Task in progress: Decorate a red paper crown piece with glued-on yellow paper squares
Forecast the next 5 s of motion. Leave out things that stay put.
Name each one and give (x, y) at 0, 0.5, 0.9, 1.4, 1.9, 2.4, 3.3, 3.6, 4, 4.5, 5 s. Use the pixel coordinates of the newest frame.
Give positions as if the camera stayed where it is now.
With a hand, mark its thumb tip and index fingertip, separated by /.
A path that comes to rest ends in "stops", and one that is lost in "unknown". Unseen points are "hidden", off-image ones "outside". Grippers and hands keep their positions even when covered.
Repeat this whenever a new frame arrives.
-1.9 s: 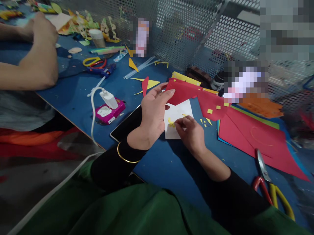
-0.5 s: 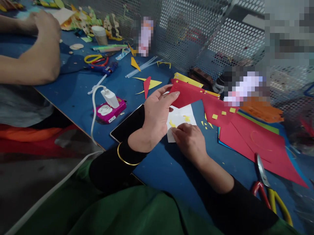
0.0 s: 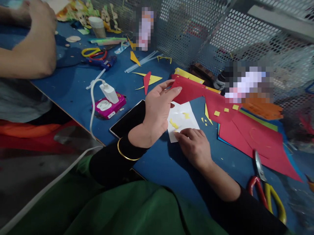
red paper crown piece: (204, 94) (204, 94) (205, 95) (216, 115) (215, 118) (213, 128) (210, 129) (213, 130) (214, 133) (214, 134) (213, 137)
left hand: (181, 87)/(178, 81) (183, 88)/(178, 81) (183, 89)/(178, 83) (200, 102)/(193, 94) (207, 113)/(203, 102) (207, 123)/(208, 113) (208, 126)/(209, 114) (208, 124)/(208, 113) (213, 121)/(210, 115) stops
right hand: (179, 136)/(173, 134) (177, 131)/(176, 132) (177, 131)/(177, 133) (188, 144)/(189, 151) (216, 141)/(218, 151) (216, 118)/(214, 121) (216, 116)/(216, 118) (217, 117)/(219, 115) (215, 120)/(216, 117) (216, 122)/(218, 120) (215, 121)/(218, 119)

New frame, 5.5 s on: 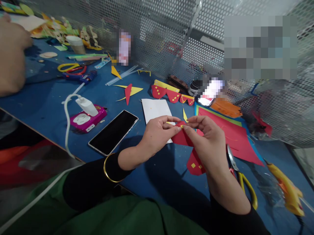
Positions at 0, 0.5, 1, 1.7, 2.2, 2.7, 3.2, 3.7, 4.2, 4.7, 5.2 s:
red paper crown piece: (186, 140) (188, 139) (196, 138) (193, 131) (194, 132) (195, 132) (195, 133) (186, 125) stops
yellow hot glue gun: (287, 188) (287, 188) (287, 188) (288, 185) (307, 202) outside (251, 168) (213, 158) (210, 156) stops
small yellow paper square: (182, 127) (182, 125) (186, 122) (178, 114) (179, 116) (181, 115) (183, 118) stops
left hand: (183, 127)/(182, 122) (182, 128)/(182, 121) (182, 130)/(181, 132) (179, 123)/(177, 125) (179, 124)/(178, 127) (179, 124)/(177, 126) (181, 126)/(179, 128) stops
right hand: (185, 125)/(188, 122) (187, 126)/(188, 122) (198, 123)/(198, 120) (284, 188)/(299, 214) unknown

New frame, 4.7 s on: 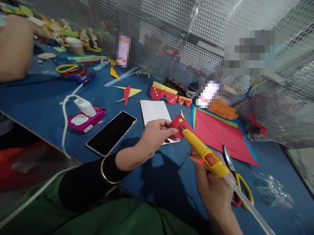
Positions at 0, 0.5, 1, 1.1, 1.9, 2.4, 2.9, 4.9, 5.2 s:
yellow hot glue gun: (206, 155) (206, 155) (206, 155) (206, 155) (206, 155) (206, 155) (206, 155) outside (306, 187)
small yellow paper square: (181, 120) (181, 120) (181, 121) (181, 121) (180, 120) (181, 121) (181, 120) (174, 109) (173, 108)
left hand: (179, 130)/(178, 129) (178, 131)/(178, 129) (179, 133)/(178, 130) (178, 133)/(178, 130) (178, 132)/(178, 129) (178, 133)/(178, 130) (179, 132)/(178, 130) (176, 121)/(172, 120) (176, 120)/(171, 119)
right hand: (192, 157)/(196, 154) (191, 156)/(197, 156) (193, 156)/(198, 155) (191, 156)/(197, 155) (192, 156)/(198, 156) (192, 155)/(198, 157) (191, 156)/(199, 155) (272, 176)/(280, 195) (272, 177)/(273, 192)

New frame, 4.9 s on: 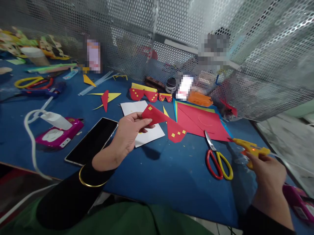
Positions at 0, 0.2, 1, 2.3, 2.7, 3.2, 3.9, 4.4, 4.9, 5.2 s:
red paper crown piece: (166, 121) (166, 119) (150, 103) (147, 103) (148, 102) (161, 118) (163, 128) (162, 123) stops
yellow hot glue gun: (253, 150) (248, 150) (235, 154) stops
small yellow paper square: (150, 108) (149, 107) (127, 94) (127, 96) (128, 96) (149, 108) (159, 117) stops
small yellow paper square: hidden hidden hidden hidden hidden (158, 131) (163, 126) stops
left hand: (154, 118)/(151, 118) (153, 118)/(149, 118) (135, 105)/(132, 105) (135, 106)/(132, 106) (136, 106)/(132, 107) (152, 119)/(149, 118) (159, 127)/(158, 127) stops

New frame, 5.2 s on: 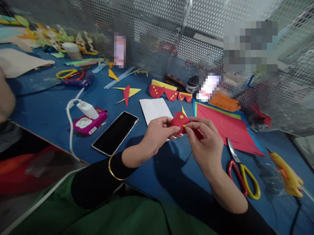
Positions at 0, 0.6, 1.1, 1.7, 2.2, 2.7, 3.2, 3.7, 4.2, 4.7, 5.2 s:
red paper crown piece: (186, 123) (188, 126) (187, 129) (188, 132) (187, 134) (186, 134) (186, 134) (194, 134) (197, 126) (196, 122) (197, 122)
yellow hot glue gun: (288, 174) (288, 174) (288, 174) (288, 174) (288, 174) (288, 174) (288, 174) (288, 174) (288, 174) (304, 178) outside
small yellow paper square: (182, 117) (184, 119) (184, 118) (183, 121) (182, 122) (181, 122) (182, 122) (189, 120) (179, 112) (176, 110) (177, 111)
small yellow paper square: (184, 126) (182, 126) (183, 124) (182, 126) (182, 127) (183, 127) (185, 126) (187, 126) (180, 118) (178, 115) (178, 116)
left hand: (182, 128)/(179, 126) (182, 131)/(182, 128) (182, 130)/(183, 128) (186, 127)/(182, 129) (185, 128)/(181, 127) (183, 128)/(180, 128) (182, 128)/(180, 129) (188, 133)/(184, 135) (183, 125)/(181, 126) (181, 124)/(180, 124) (181, 123)/(181, 124)
right hand: (188, 126)/(185, 129) (186, 126)/(186, 129) (192, 126)/(194, 122) (190, 126)/(192, 122) (189, 127)/(191, 122) (187, 128)/(190, 123) (188, 128)/(190, 123) (195, 126)/(197, 122) (281, 148)/(284, 156) (283, 175)/(296, 192) unknown

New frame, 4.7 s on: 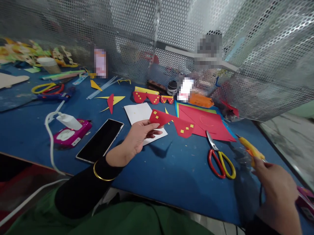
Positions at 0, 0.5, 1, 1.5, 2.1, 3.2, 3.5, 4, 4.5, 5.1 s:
yellow hot glue gun: (252, 151) (244, 153) (222, 160) (167, 149) (165, 146) (168, 145) stops
small yellow paper square: (157, 117) (158, 117) (158, 118) (161, 120) stops
left hand: (161, 124)/(160, 124) (161, 124)/(161, 124) (162, 125)/(163, 125) (163, 127)/(161, 127) (163, 128)/(162, 127) stops

